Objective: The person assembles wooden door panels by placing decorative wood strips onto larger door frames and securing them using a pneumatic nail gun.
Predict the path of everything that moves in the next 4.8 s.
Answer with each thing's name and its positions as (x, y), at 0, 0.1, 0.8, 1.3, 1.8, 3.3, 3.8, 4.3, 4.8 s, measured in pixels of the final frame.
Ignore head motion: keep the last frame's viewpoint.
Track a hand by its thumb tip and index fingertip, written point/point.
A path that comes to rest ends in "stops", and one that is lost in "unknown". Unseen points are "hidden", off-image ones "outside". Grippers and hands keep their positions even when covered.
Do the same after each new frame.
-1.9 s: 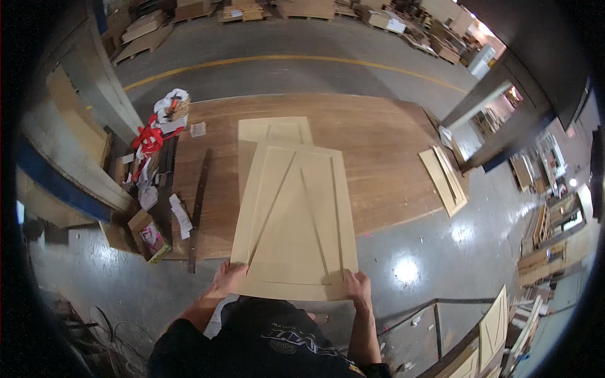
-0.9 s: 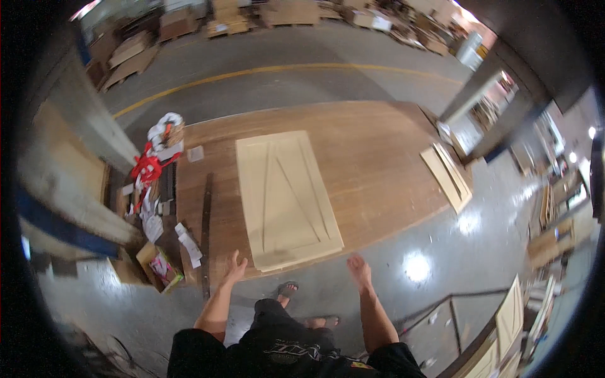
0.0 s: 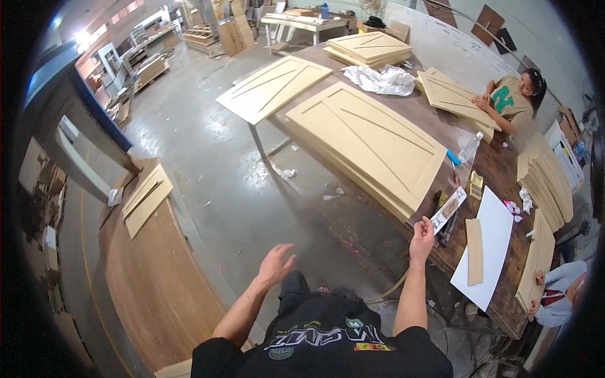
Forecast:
beige grooved door panel: (373, 144) (373, 144) (362, 140) (385, 110) (371, 147) (373, 155) stops
thin beige wood strip: (471, 252) (471, 252) (471, 252) (471, 252) (471, 252) (471, 252) (464, 252) (471, 244) (432, 157)
left hand: (293, 256)/(290, 245) (307, 230)/(306, 215) (315, 157)/(322, 148) (305, 54)/(306, 57) (321, 92)/(315, 100) (436, 209)/(440, 207) (462, 228)/(461, 220) (478, 212)/(480, 208) (429, 168)/(430, 164)
right hand: (418, 222)/(423, 217) (417, 214)/(425, 208) (415, 224)/(421, 223) (456, 169)/(453, 171) (430, 185)/(430, 190) (464, 280)/(476, 286) (460, 278)/(470, 285) (452, 277)/(464, 279) (421, 201)/(427, 191)

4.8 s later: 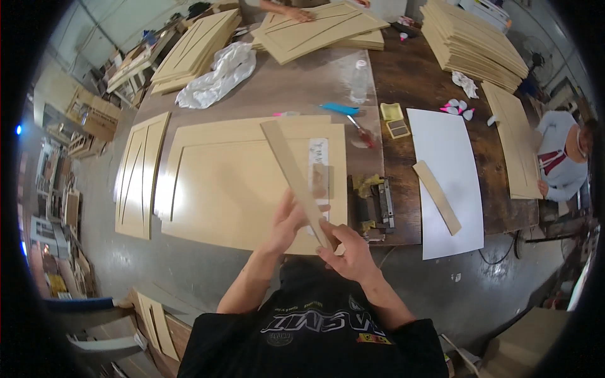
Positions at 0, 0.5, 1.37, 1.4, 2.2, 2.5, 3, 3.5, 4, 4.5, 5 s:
thin beige wood strip: (296, 181) (282, 205) (298, 183) stops
yellow and black pneumatic nail gun: (372, 202) (372, 202) (372, 202) (372, 202) (372, 202) (372, 202) (372, 200) (368, 159) (326, 145) (326, 143) (327, 198)
left hand: (301, 202)/(305, 180) (285, 215)/(281, 203) (302, 191)/(295, 181) (301, 191)/(294, 180) (285, 229)/(292, 184) (287, 228)/(290, 184) (297, 193)/(292, 163) (300, 190)/(297, 161) (298, 188)/(298, 163) (298, 186)/(297, 161) (299, 198)/(300, 171)
right hand: (318, 250)/(322, 222) (317, 181)/(327, 159) (318, 178)/(320, 164) (318, 178)/(319, 164) (318, 179)/(320, 165) (317, 178)/(318, 164) (360, 200)/(376, 179) (370, 140)/(372, 125) (314, 139)/(317, 135) (311, 137)/(315, 131) (325, 202)/(325, 171)

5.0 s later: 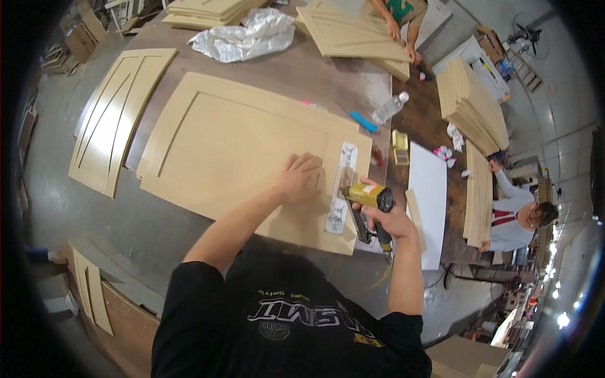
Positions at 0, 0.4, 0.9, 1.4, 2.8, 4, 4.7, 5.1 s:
beige grooved door panel: (251, 159) (251, 159) (251, 159) (251, 159) (251, 159) (239, 173) (185, 280) outside
white spacer jig with wooden handle: (342, 187) (342, 187) (342, 187) (342, 187) (384, 210) stops
yellow and black pneumatic nail gun: (367, 206) (350, 234) (346, 229) (363, 227) (367, 211) stops
left hand: (318, 195)/(322, 169) (309, 232)/(315, 199) (310, 230)/(314, 199) (311, 230)/(316, 198) (296, 243)/(304, 219) (176, 220)/(164, 211) (211, 355)/(216, 348) outside
right hand: (364, 209)/(363, 181) (342, 241)/(343, 215) (335, 235)/(337, 211) (355, 230)/(361, 206) (377, 221)/(389, 209) (303, 258)/(296, 258) (270, 263)/(271, 266) (215, 364)/(224, 362)

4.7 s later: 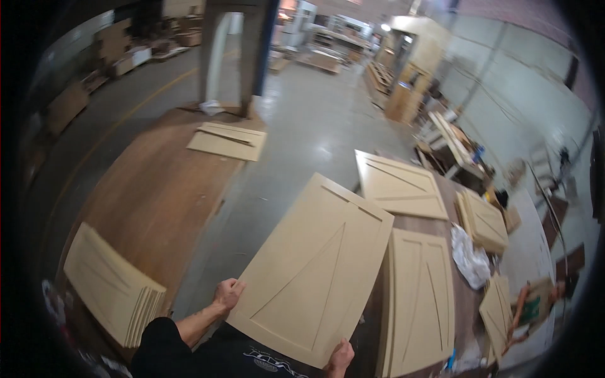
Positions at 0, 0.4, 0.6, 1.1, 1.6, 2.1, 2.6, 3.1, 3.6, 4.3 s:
beige grooved door panel: (312, 269) (169, 246) (121, 267) (102, 277) (104, 266) (104, 266) hidden hidden hidden hidden
beige grooved door panel: (421, 301) (421, 301) (421, 301) (421, 301) (421, 301) (421, 301) (419, 306) (418, 308) (452, 299) (415, 323)
left hand: (245, 281)/(242, 286) (142, 303)/(148, 310) (115, 318)/(124, 327) (104, 322)/(107, 329) (127, 312)/(120, 307) (233, 317)/(238, 311) (359, 300)/(379, 292) (383, 290)/(392, 293) (452, 209)/(446, 204) (392, 323)/(407, 321)
right hand: (345, 341)/(337, 342) (230, 281)/(230, 291) (159, 268)/(165, 275) (127, 265)/(134, 268) (178, 296)/(181, 288) (324, 335)/(331, 331) (389, 364)/(401, 369) outside (439, 365)/(439, 364) outside

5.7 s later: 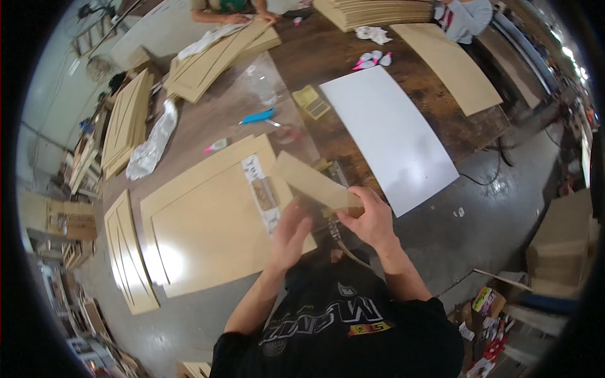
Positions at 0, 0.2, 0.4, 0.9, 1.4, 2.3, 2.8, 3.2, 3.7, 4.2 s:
thin beige wood strip: (315, 183) (289, 193) (286, 201) (287, 218) (282, 217) (288, 225) (292, 233) (271, 230) (262, 235) (251, 224)
left hand: (308, 219)/(304, 206) (306, 208)/(303, 196) (296, 214)/(292, 197) (294, 225)/(287, 203) (289, 227)/(282, 202) (286, 235)/(283, 204) (291, 243)/(290, 213) (269, 235)/(267, 208) (261, 230)/(268, 219) (250, 223)/(255, 211)
right hand: (339, 211)/(352, 188) (324, 225)/(330, 198) (320, 233)/(321, 201) (319, 240)/(315, 210) (322, 242)/(321, 223) (333, 241)/(331, 215) (324, 275)/(309, 238) (378, 223)/(374, 209) (381, 199)/(369, 195) (290, 257)/(289, 226)

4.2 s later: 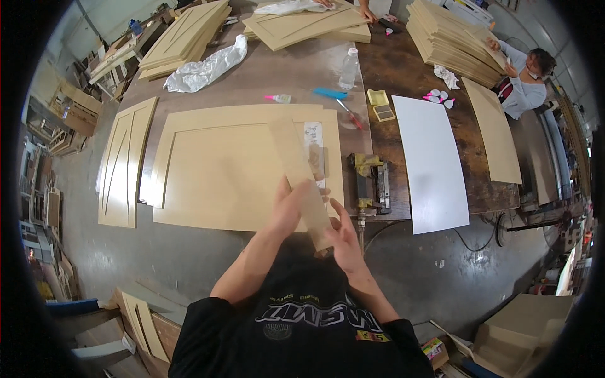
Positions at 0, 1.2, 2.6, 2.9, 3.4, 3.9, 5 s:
thin beige wood strip: (302, 181) (288, 166) (297, 162) stops
yellow and black pneumatic nail gun: (370, 181) (370, 181) (370, 181) (370, 181) (370, 181) (370, 181) (388, 168)
left hand: (306, 179)/(310, 171) (292, 181)/(284, 168) (301, 177)/(297, 156) (296, 156)/(295, 132) (302, 163)/(298, 131) (295, 173)/(287, 137) (300, 172)/(296, 139)
right hand: (324, 228)/(334, 199) (312, 163)/(316, 147) (312, 160)/(326, 139) (315, 158)/(332, 139) (312, 162)/(330, 143) (303, 150)/(336, 119) (375, 161)/(398, 144)

